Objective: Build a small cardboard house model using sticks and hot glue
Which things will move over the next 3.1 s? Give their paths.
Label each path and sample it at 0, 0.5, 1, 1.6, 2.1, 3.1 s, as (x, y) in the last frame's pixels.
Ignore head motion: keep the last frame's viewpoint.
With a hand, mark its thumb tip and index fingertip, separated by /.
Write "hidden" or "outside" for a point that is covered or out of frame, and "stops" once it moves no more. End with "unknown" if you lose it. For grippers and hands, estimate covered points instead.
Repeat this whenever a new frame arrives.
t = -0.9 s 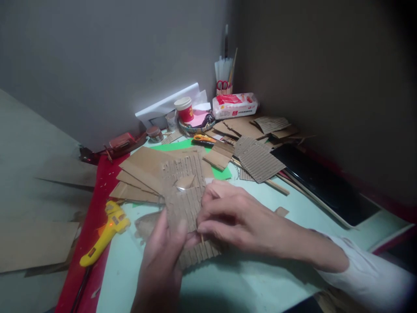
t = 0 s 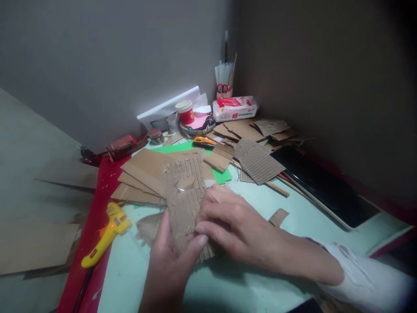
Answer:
right hand: (197, 224)/(203, 237) (205, 200)/(209, 197) (201, 200)/(217, 213) (207, 205)/(203, 196) (202, 228)/(195, 233) (197, 226)/(193, 192)

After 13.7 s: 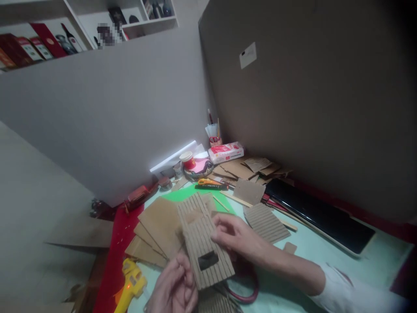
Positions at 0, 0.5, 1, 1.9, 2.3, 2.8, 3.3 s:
corrugated cardboard panel with two window cutouts: (204, 241) (193, 252) (149, 246) (154, 246) (158, 246) (188, 251) (198, 240)
red-handled scissors: (240, 280) (240, 280) (240, 280) (239, 241) (252, 224) (249, 230) (249, 230)
right hand: (206, 236)/(215, 234) (198, 247)/(209, 246) (218, 203)/(222, 211) (246, 245)/(240, 238) (257, 242)/(250, 238) (195, 251)/(199, 239) (205, 238)/(209, 229)

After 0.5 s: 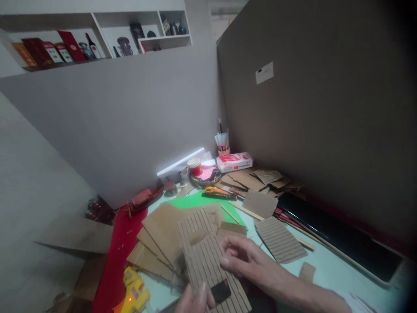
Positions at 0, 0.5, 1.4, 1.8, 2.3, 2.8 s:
corrugated cardboard panel with two window cutouts: (208, 265) (160, 255) (164, 255) (167, 255) (203, 264) (213, 252)
red-handled scissors: (253, 298) (253, 298) (256, 258) (271, 239) (273, 246) (273, 246)
right hand: (217, 261)/(223, 260) (235, 214)/(237, 223) (262, 263)/(255, 254) (276, 260)/(267, 255) (214, 265)/(214, 252) (223, 251)/(224, 241)

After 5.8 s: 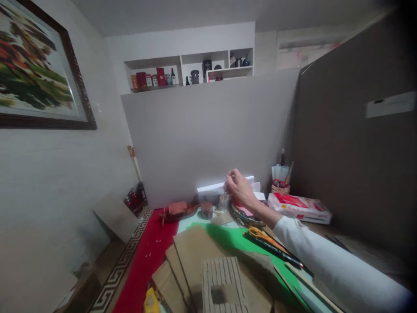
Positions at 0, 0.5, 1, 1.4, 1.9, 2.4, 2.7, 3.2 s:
right hand: (219, 181)/(221, 178) outside outside outside outside outside outside outside

